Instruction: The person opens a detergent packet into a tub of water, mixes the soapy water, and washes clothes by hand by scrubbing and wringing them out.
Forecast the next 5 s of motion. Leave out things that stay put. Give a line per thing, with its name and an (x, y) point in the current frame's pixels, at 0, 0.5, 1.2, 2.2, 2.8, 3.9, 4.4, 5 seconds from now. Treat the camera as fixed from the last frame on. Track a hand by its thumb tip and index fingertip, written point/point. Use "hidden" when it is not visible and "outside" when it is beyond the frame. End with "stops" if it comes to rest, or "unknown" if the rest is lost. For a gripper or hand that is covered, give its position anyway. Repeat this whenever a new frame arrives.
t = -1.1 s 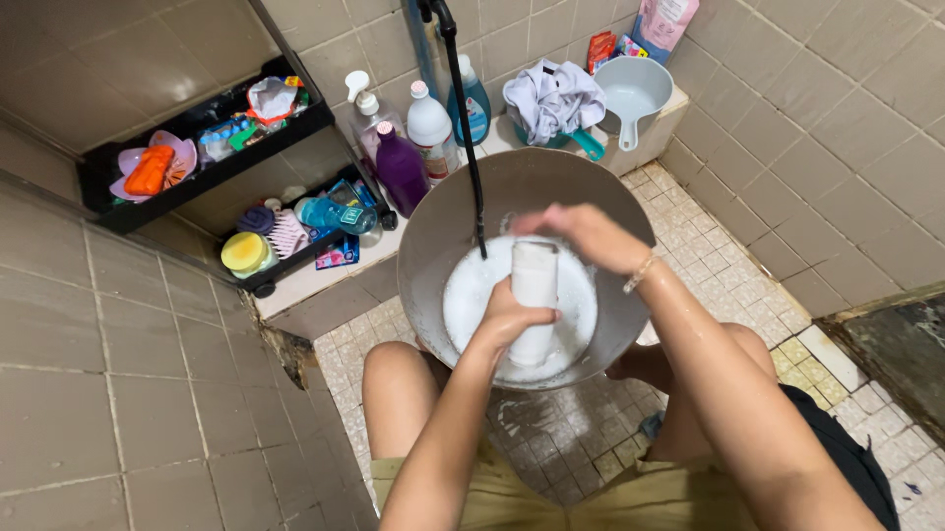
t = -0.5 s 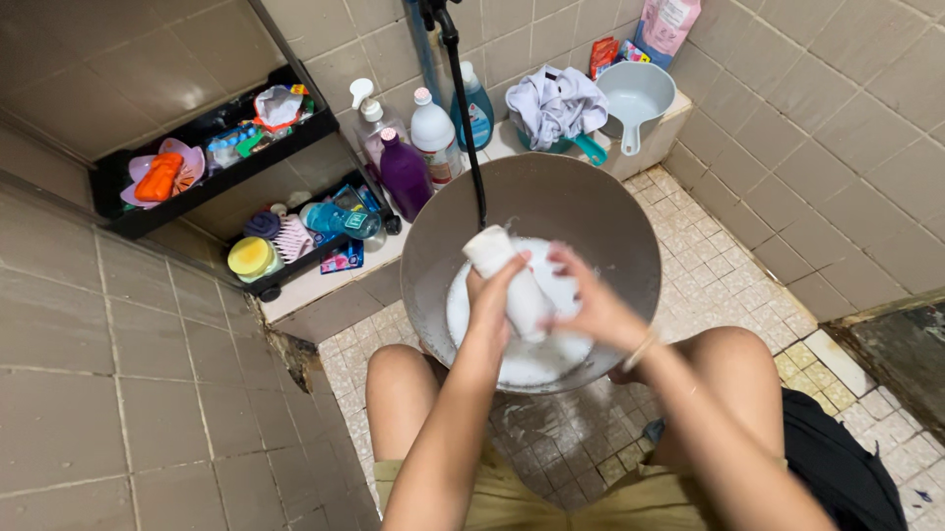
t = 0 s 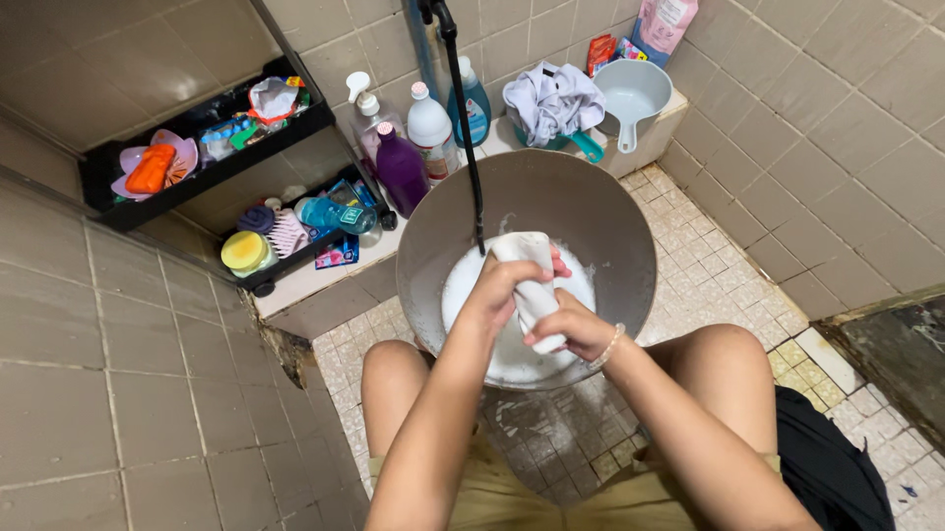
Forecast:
white folded cloth: (532, 288) (518, 290) (550, 314) (572, 166) (557, 87) (566, 122) stops
left hand: (542, 276)/(551, 255) (459, 240)/(474, 249) (604, 318)/(582, 323) (543, 162)/(524, 145) (502, 219)/(496, 210) (845, 385)/(858, 390) (803, 395)/(810, 396) (798, 391)/(805, 392)
right hand: (534, 333)/(523, 311) (517, 323)/(542, 270) (503, 286)/(518, 285) (603, 161)/(590, 153) (573, 143)/(558, 110) (791, 511)/outside (774, 501)/outside (643, 502)/(638, 490)

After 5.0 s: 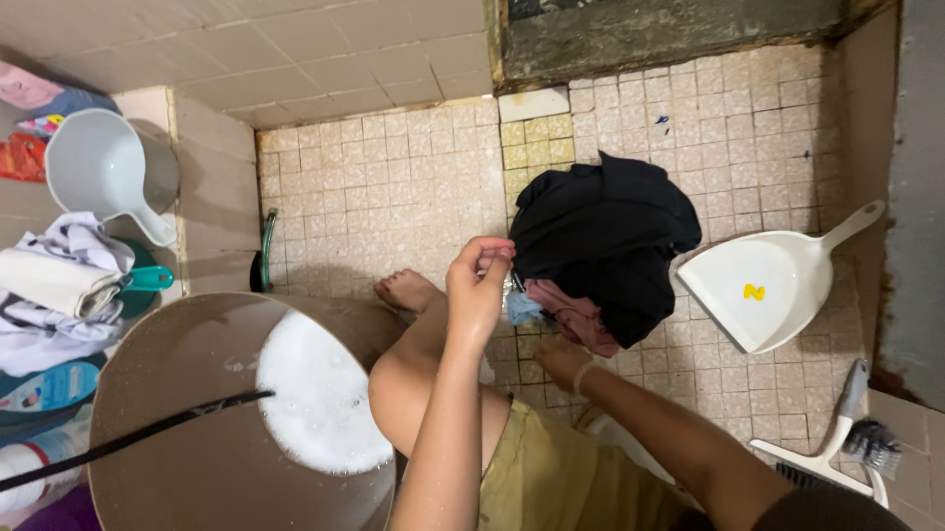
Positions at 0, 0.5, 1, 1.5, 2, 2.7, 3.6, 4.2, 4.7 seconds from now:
small light blue garment: (521, 307) (521, 307) (522, 302) (531, 312) (506, 322) (475, 283) (413, 284) (390, 290) (262, 376)
left hand: (506, 250)/(510, 243) (501, 257)/(505, 248) (498, 258)/(498, 250) (495, 259)/(497, 252) (469, 252)/(462, 245) (467, 242)/(475, 226) (382, 262)/(425, 241) (379, 260)/(407, 244) (196, 408)/(210, 391)
right hand: (548, 363)/(538, 358) (542, 306)/(536, 305) (553, 310)/(542, 298) (542, 317)/(549, 294) (518, 309)/(526, 299) (483, 215)/(469, 239) (392, 281)/(423, 285) (384, 244)/(408, 258) (381, 263)/(377, 232)

